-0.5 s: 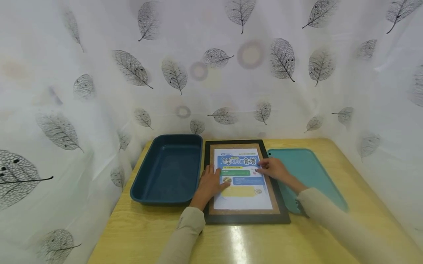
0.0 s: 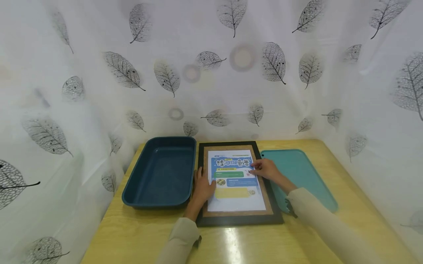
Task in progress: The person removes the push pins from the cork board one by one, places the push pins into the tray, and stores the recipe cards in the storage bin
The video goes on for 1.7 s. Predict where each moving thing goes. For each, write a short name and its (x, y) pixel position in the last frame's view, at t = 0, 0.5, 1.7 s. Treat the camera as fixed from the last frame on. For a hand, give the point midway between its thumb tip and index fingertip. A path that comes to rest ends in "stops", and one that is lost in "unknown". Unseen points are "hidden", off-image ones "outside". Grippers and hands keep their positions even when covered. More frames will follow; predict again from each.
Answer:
laminated recipe card: (233, 179) (233, 180) (181, 150)
left hand: (210, 175) (208, 177) (152, 146)

